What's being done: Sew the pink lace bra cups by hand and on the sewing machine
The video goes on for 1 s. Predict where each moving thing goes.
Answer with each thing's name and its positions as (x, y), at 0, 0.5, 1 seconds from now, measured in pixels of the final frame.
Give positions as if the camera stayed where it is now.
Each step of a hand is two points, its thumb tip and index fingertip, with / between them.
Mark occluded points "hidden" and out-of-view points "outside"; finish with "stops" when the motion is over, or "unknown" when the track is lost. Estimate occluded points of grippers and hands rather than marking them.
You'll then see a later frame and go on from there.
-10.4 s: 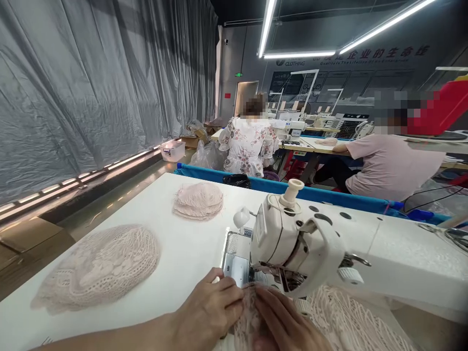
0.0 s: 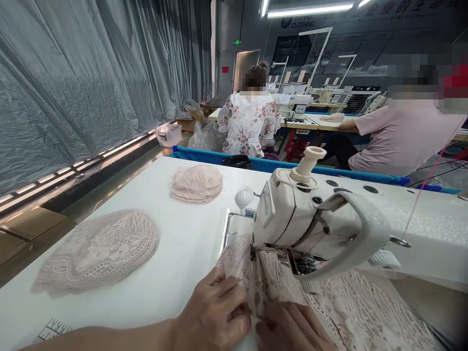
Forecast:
pink lace bra cup piece: (256, 283) (256, 281) (249, 268)
left hand: (247, 303)/(244, 321) (251, 306)/(245, 319) (261, 300)/(253, 294)

